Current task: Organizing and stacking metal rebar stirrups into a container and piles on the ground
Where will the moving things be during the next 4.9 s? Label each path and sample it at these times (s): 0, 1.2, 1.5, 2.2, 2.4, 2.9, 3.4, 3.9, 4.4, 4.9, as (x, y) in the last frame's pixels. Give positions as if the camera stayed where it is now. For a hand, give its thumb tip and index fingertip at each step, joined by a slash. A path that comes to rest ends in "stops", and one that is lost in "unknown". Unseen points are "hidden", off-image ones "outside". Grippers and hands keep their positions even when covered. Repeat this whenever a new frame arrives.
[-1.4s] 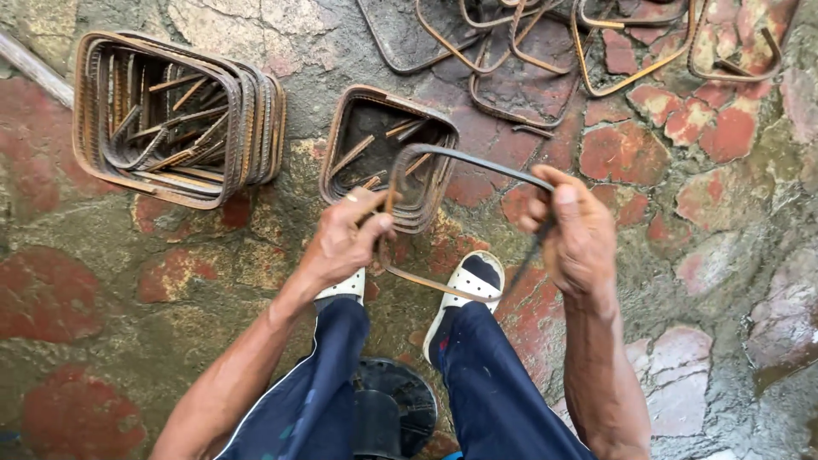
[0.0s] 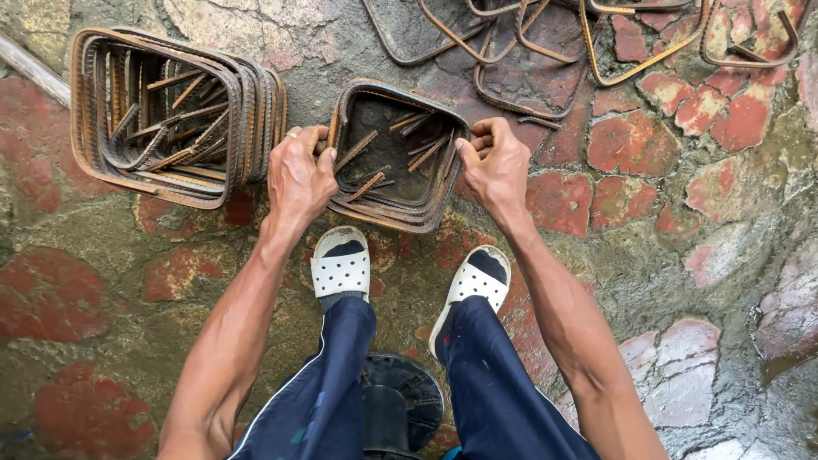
square rebar stirrup: hidden hidden hidden hidden (511, 7) (738, 72) (676, 227) (566, 231) (573, 205) (522, 178)
square rebar stirrup: hidden hidden hidden hidden hidden (754, 81) (689, 215) (624, 220) (634, 223) (621, 221)
square rebar stirrup: hidden hidden hidden hidden hidden (696, 97) (689, 79) (688, 89) stops
left hand: (328, 152)/(327, 133) (328, 182)/(325, 170) (330, 180)/(324, 174) (336, 170)/(315, 153) (318, 169)/(295, 156) (330, 164)/(321, 145) (423, 217)/(432, 207) (575, 313)/(566, 306) (547, 241)/(532, 275) (461, 190)/(473, 213)
right hand: (458, 140)/(475, 128) (472, 124)/(460, 111) (466, 127)/(458, 112) (507, 75)/(512, 31) (539, 64)/(535, 50) outside (722, 222)/(733, 223) (635, 253)/(649, 267) (698, 243)/(701, 242) (565, 214)/(566, 189)

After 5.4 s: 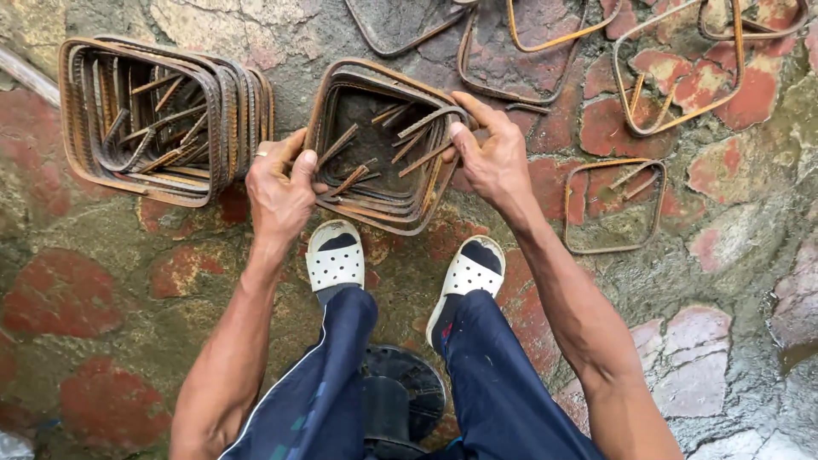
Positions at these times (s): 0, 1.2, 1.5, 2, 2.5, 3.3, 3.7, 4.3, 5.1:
square rebar stirrup: (386, 146) (375, 143) (372, 142) (370, 141) (372, 139) (368, 155) stops
square rebar stirrup: (613, 206) (613, 206) (613, 206) (613, 206) (613, 206) (614, 212) (676, 275) (685, 384) (548, 174)
left hand: (313, 154)/(309, 131) (311, 158)/(300, 133) (319, 170)/(299, 127) (307, 180)/(299, 129) (323, 169)/(295, 125) (289, 196)/(255, 153) (88, 371)/(69, 312) outside (477, 268)/(465, 272)
right hand: (457, 126)/(455, 92) (448, 100)/(440, 101) (460, 98)/(449, 100) (445, 92)/(437, 87) (542, 126)/(516, 123) (563, 229)/(574, 229) (703, 287)/(701, 278) (713, 377)/(704, 344) (581, 150)/(573, 139)

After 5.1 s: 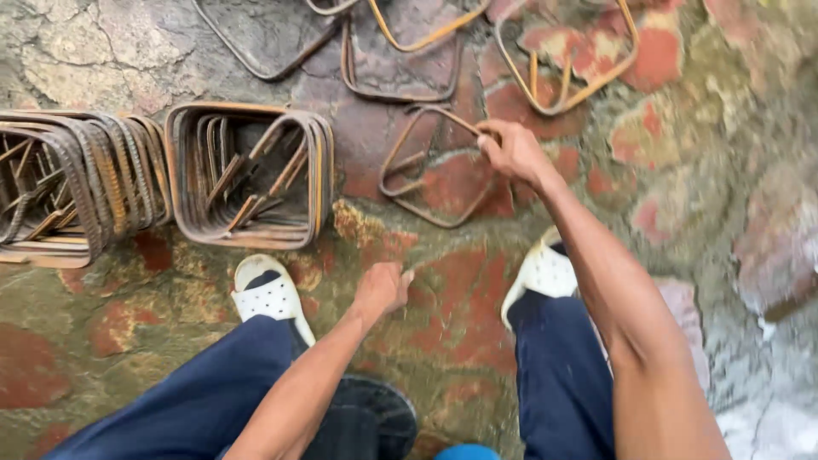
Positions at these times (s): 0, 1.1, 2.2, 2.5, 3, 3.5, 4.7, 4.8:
square rebar stirrup: (441, 166) (440, 153) (452, 174) (453, 197) (450, 184) (454, 169) (447, 199) (443, 202)
square rebar stirrup: (566, 49) (566, 49) (566, 49) (566, 49) (566, 49) (566, 49) (602, 112) (599, 118)
short rebar offcut: (422, 102) (422, 102) (422, 102) (422, 102) (431, 102) (651, 113) hidden hidden
left hand: (407, 273)/(400, 278) (397, 137)/(388, 155) (413, 151)/(380, 150) (413, 154)/(387, 153) (415, 150)/(377, 151) (412, 139)/(393, 146) (412, 167)/(391, 174) (406, 175)/(392, 182)
right hand: (479, 134)/(472, 124) (459, 79)/(446, 79) (477, 146)/(488, 121) (479, 140)/(487, 122) (445, 109)/(456, 104) (653, 125)/(658, 128) (686, 102)/(684, 87) (691, 110)/(684, 93)

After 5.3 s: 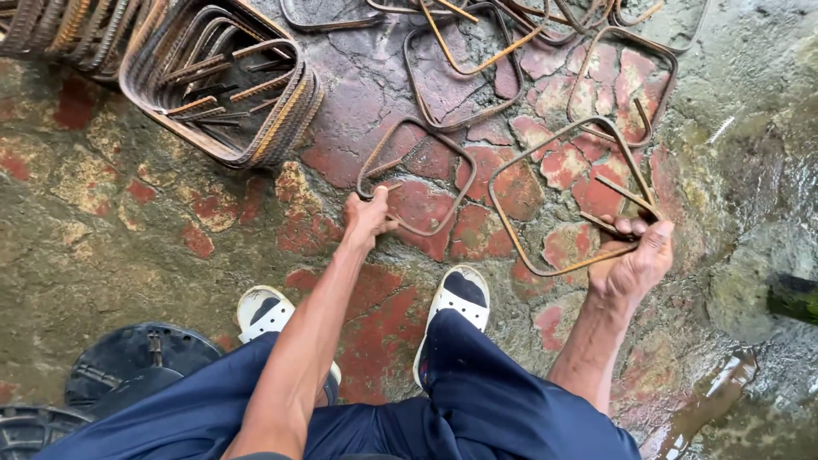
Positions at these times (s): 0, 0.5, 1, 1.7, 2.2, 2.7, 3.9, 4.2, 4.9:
square rebar stirrup: (417, 176) (438, 176) (400, 165) (416, 176) (415, 175) (419, 176) (419, 174) (419, 174) hidden
square rebar stirrup: (575, 195) (540, 188) (545, 195) (420, 171) (417, 170) (420, 173) (421, 170) (421, 170) hidden
dark square rebar stirrup: (464, 69) (464, 69) (464, 69) (464, 69) (464, 69) (464, 69) (447, 153) (420, 170) (418, 171)
left hand: (382, 187)/(370, 198) (402, 184)/(394, 193) (361, 190)/(371, 200) (367, 186)/(374, 179) (361, 177)/(361, 164) (363, 176)/(364, 163) (370, 147)/(382, 142) (357, 178)/(359, 165) (358, 195)/(357, 187)
right hand: (669, 225)/(651, 216) (628, 205)/(607, 197) (631, 212)/(611, 209) (475, 136)/(467, 143) (468, 151)/(474, 150) (473, 155)/(477, 154) (529, 157)/(513, 147) (482, 161)/(479, 152) (471, 150)/(473, 141)

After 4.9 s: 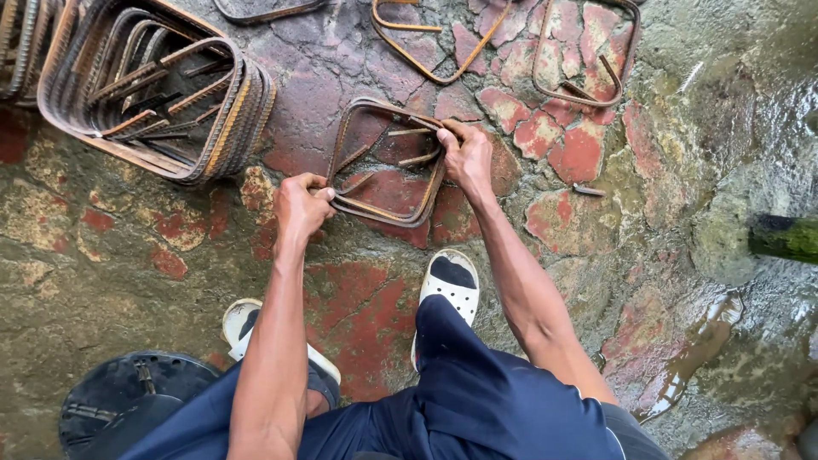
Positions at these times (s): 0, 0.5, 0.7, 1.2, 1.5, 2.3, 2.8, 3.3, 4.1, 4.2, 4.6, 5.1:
square rebar stirrup: (587, 50) (587, 50) (587, 50) (582, 44) (611, 23) (378, 161) (390, 157) (385, 164) (384, 169) (384, 169) (384, 169) hidden
orange square rebar stirrup: (441, 24) (441, 24) (441, 24) (441, 24) (441, 24) (441, 24) (441, 24) (441, 24) outside outside (434, 125) (388, 168)
left hand: (329, 193)/(328, 185) (328, 190)/(327, 182) (329, 190)/(326, 182) (321, 175)/(320, 176) (327, 157)/(333, 157) (326, 158)/(325, 161) (350, 136)/(346, 141) (340, 144)/(338, 133) (340, 142)/(335, 123) (344, 125)/(334, 110) (354, 121)/(349, 92) (341, 120)/(352, 103)
right hand: (440, 132)/(441, 122) (442, 129)/(445, 120) (442, 130)/(445, 123) (535, 92)/(560, 76) (613, 57)/(606, 67) (415, 207)/(414, 222) (402, 218)/(391, 225) (434, 164)/(431, 176) (510, 1)/outside outside (531, 123)/(517, 132) (431, 217)/(437, 208)

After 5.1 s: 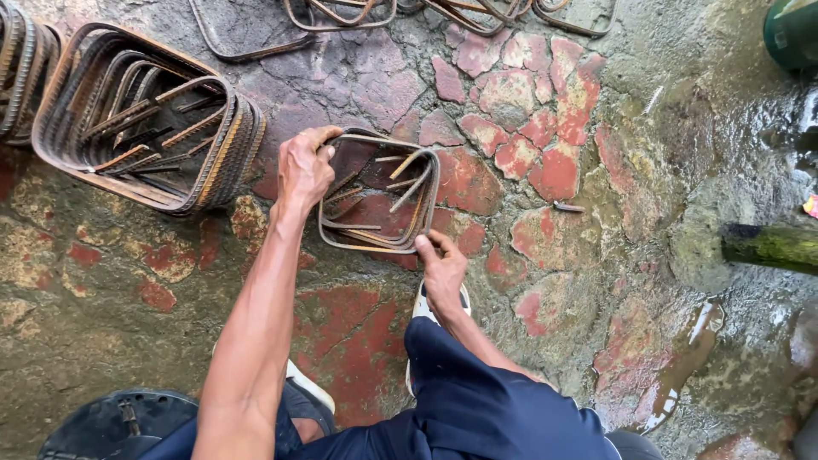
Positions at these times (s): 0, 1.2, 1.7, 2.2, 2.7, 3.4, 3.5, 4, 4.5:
dark square rebar stirrup: (479, 6) outside (542, 7) (618, 103) (528, 149) (380, 93) (399, 101) (482, 157) (402, 173)
square rebar stirrup: hidden hidden (511, 26) (600, 130) (545, 167) (567, 140) (565, 149) stops
left hand: (331, 148)/(341, 131) (316, 153)/(313, 132) (303, 160)/(305, 145) (505, 166)/(516, 156) (512, 125)/(520, 137) (289, 107)/(308, 142) (309, 119)/(330, 153) (342, 119)/(400, 127) (321, 142)/(330, 140)
right hand: (420, 237)/(426, 228) (498, 48)/(494, 21) outside (659, 104)/(634, 110) (599, 195)/(589, 186) (568, 178)/(583, 159) (509, 190)/(492, 164) (578, 132)/(547, 122) (480, 171)/(467, 149)

